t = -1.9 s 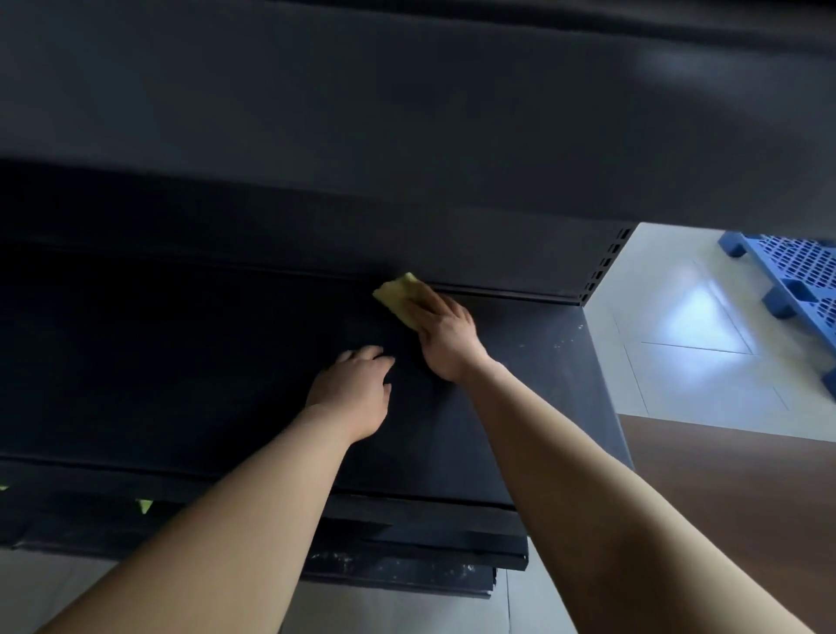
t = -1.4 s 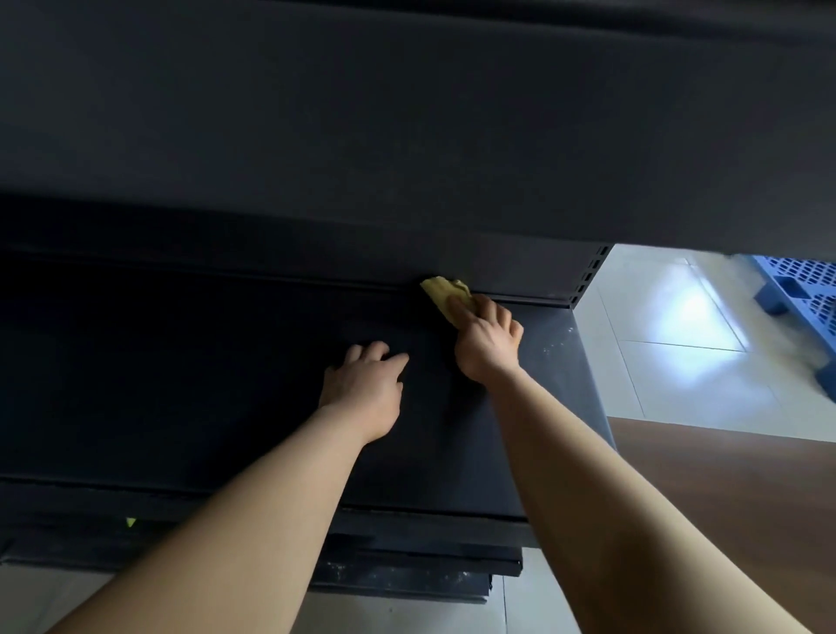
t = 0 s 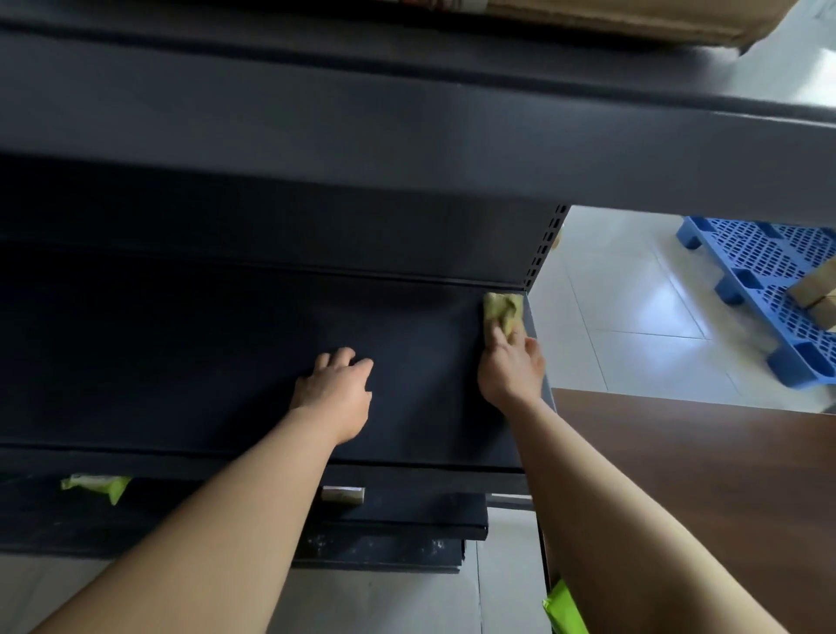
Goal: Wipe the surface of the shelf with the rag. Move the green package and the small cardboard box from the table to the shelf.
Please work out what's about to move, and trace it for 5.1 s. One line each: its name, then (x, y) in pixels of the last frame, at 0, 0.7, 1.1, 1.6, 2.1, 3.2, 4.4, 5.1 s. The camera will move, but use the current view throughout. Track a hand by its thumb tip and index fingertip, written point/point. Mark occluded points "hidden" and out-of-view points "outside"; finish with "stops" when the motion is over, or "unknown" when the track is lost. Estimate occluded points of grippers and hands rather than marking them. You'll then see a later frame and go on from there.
yellow-green rag: (503, 315) (505, 395) (425, 337) (319, 331) (427, 451) (337, 470) (497, 428) (497, 428)
large green package: (564, 610) (564, 610) (564, 610) (564, 610) (564, 610) (564, 610) (564, 610) outside
left hand: (368, 385)/(369, 358) (360, 439)/(368, 416) (289, 403)/(295, 377) (253, 398)/(253, 369) (294, 451)/(307, 432) (228, 434)/(238, 422) (587, 580)/(570, 563) (629, 595)/(608, 570)
right hand: (498, 357)/(492, 322) (497, 451)/(495, 393) (408, 386)/(414, 344) (348, 370)/(321, 344) (461, 512)/(431, 475) (383, 473)/(344, 462) outside outside

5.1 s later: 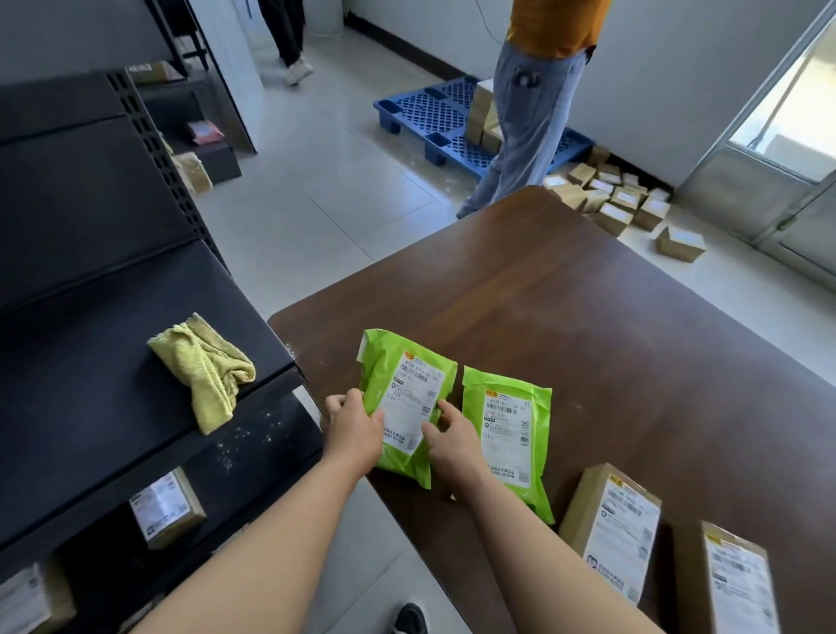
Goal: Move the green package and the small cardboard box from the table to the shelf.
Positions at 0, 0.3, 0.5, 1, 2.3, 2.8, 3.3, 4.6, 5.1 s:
large green package: (405, 403) (401, 407) (406, 416) (394, 418) hidden hidden hidden hidden hidden
large green package: (507, 439) (507, 439) (503, 435) (494, 427) outside outside outside outside outside
left hand: (377, 406)/(363, 402) (376, 413)/(367, 410) (380, 421)/(370, 414) (363, 426)/(347, 414) unknown
right hand: (425, 423)/(438, 397) (483, 427)/(500, 400) (485, 451)/(528, 417) (465, 454)/(513, 406) outside unknown

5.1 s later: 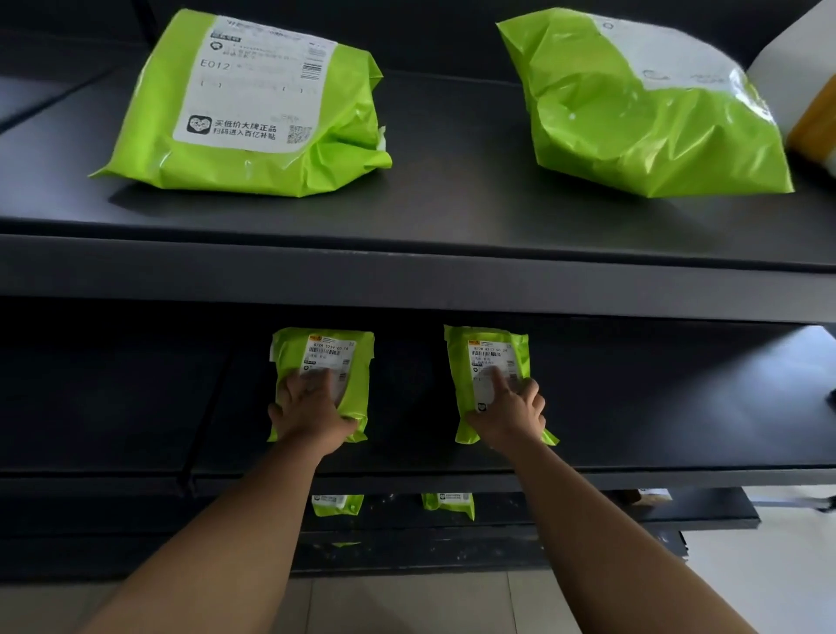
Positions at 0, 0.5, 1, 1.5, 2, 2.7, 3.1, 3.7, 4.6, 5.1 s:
left hand: (358, 418)/(334, 370) (394, 395)/(364, 354) (624, 426)/(622, 413) outside outside outside outside outside outside outside
right hand: (467, 413)/(493, 367) (488, 402)/(524, 369) (694, 481)/(684, 475) outside outside outside outside outside outside outside

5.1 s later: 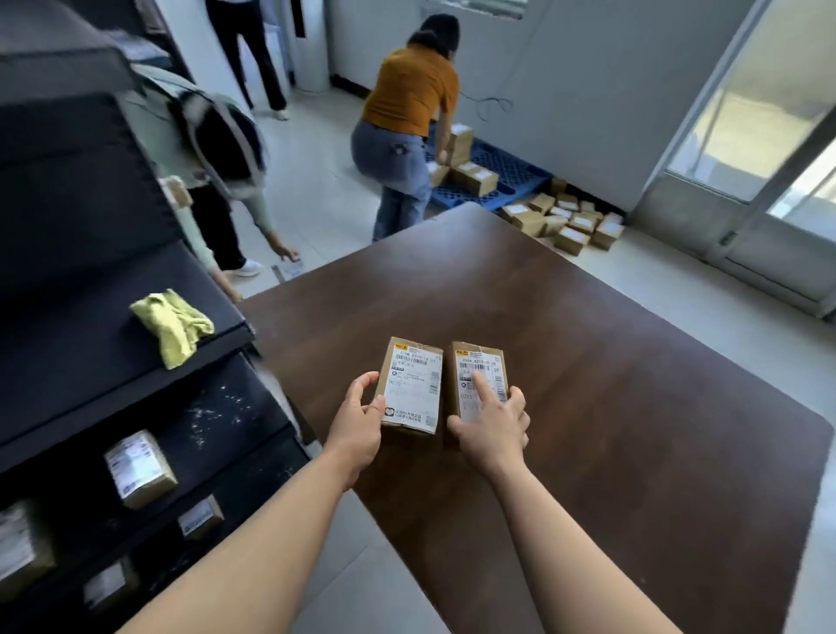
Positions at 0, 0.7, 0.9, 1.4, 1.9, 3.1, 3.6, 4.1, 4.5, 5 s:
cardboard box with white label: (410, 387) (98, 355) outside outside outside outside outside stops
cardboard box with white label: (478, 386) (204, 312) (115, 316) (10, 351) (26, 362) (13, 347) stops
left hand: (380, 394)/(380, 371) (22, 378)/(23, 355) outside outside outside outside outside outside outside outside
right hand: (451, 415)/(477, 371) (167, 348)/(178, 290) (72, 355)/(77, 300) outside outside outside outside outside outside outside

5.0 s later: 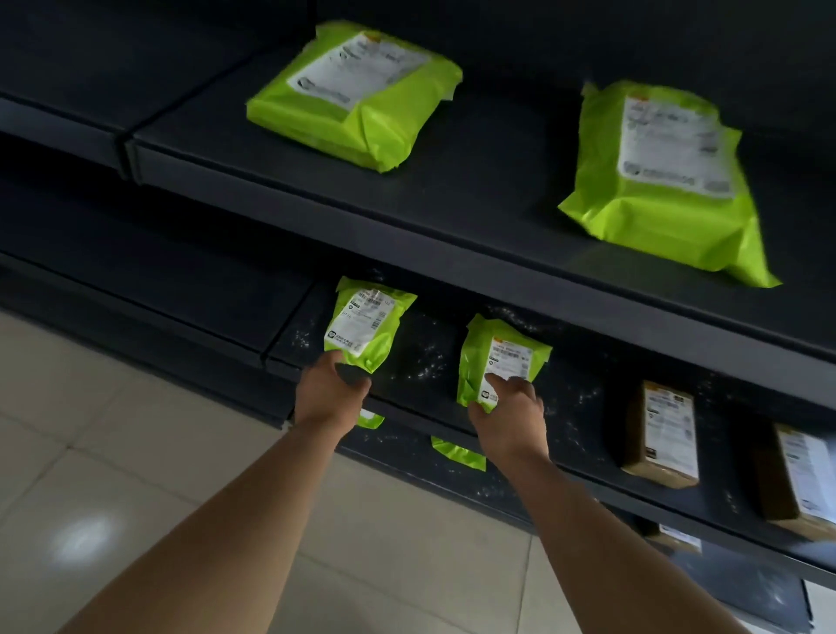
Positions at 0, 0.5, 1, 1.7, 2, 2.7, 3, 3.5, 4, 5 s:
small green package: (367, 323) (371, 321) (376, 328) (451, 412) (589, 469) outside outside outside outside outside
small green package: (500, 363) (497, 362) (500, 367) (616, 478) (784, 600) outside hidden hidden outside outside
left hand: (367, 378)/(341, 352) (376, 355)/(346, 312) (370, 358)/(360, 322) (444, 457)/(453, 413) (585, 528)/(594, 477) outside unknown
right hand: (474, 400)/(487, 371) (465, 383)/(498, 350) (478, 390)/(500, 352) (592, 515)/(627, 463) outside/(823, 594) unknown

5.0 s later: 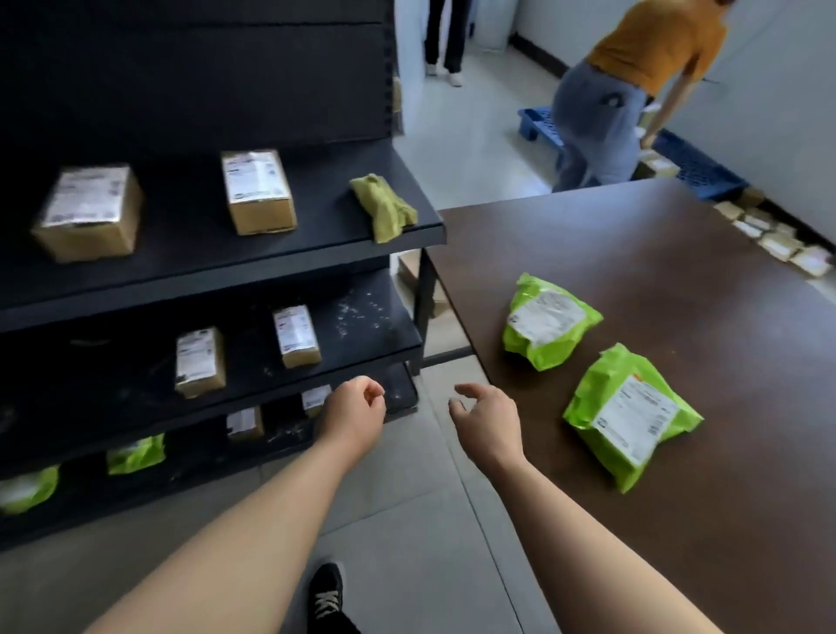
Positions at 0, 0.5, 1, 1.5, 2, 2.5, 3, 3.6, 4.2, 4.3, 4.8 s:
small cardboard box with white label: (200, 361) (200, 361) (200, 361) (197, 357) (207, 362) (231, 379) (300, 385) (597, 457) (719, 514) (714, 511) (717, 506)
small cardboard box with white label: (297, 335) (297, 335) (297, 335) (292, 329) (295, 333) (314, 352) (409, 386) (775, 552) outside outside (831, 597)
left hand: (377, 396)/(384, 397) (213, 391)/(214, 386) (202, 374)/(189, 363) (222, 369)/(193, 350) (225, 381)/(194, 348) (246, 404)/(220, 362) (311, 430)/(294, 358) (615, 527)/(602, 421) (750, 582)/(717, 486) (745, 576)/(712, 482) (738, 557)/(709, 483)
right hand: (453, 398)/(454, 385) (316, 378)/(304, 386) (285, 355)/(291, 342) (267, 352)/(282, 326) (277, 355)/(281, 327) (293, 376)/(299, 342) (372, 412)/(395, 367) (729, 585)/(789, 540) outside outside (819, 616)/(831, 579)

